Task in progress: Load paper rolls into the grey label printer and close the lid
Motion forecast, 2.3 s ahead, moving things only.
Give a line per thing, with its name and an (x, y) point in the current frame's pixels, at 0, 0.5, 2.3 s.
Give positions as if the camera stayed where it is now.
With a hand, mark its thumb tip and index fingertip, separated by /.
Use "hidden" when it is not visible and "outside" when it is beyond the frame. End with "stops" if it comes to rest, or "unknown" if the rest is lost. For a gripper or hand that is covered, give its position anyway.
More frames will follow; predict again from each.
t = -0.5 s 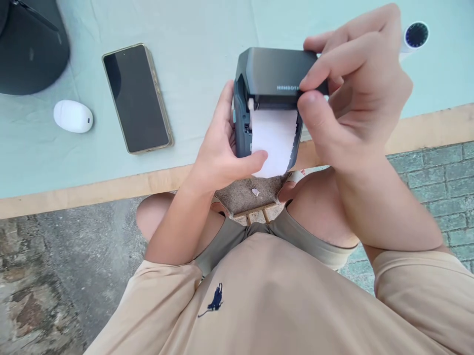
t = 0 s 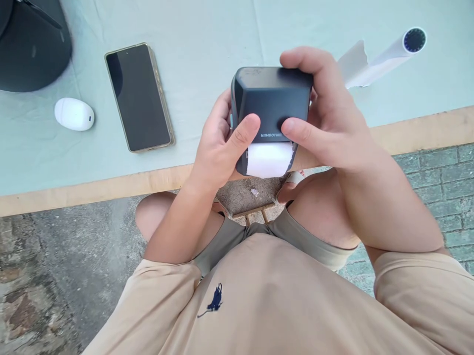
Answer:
white paper roll: (270, 156) (270, 156) (382, 66)
left hand: (249, 118)/(255, 89) (227, 89)/(260, 91) (250, 117)/(252, 82)

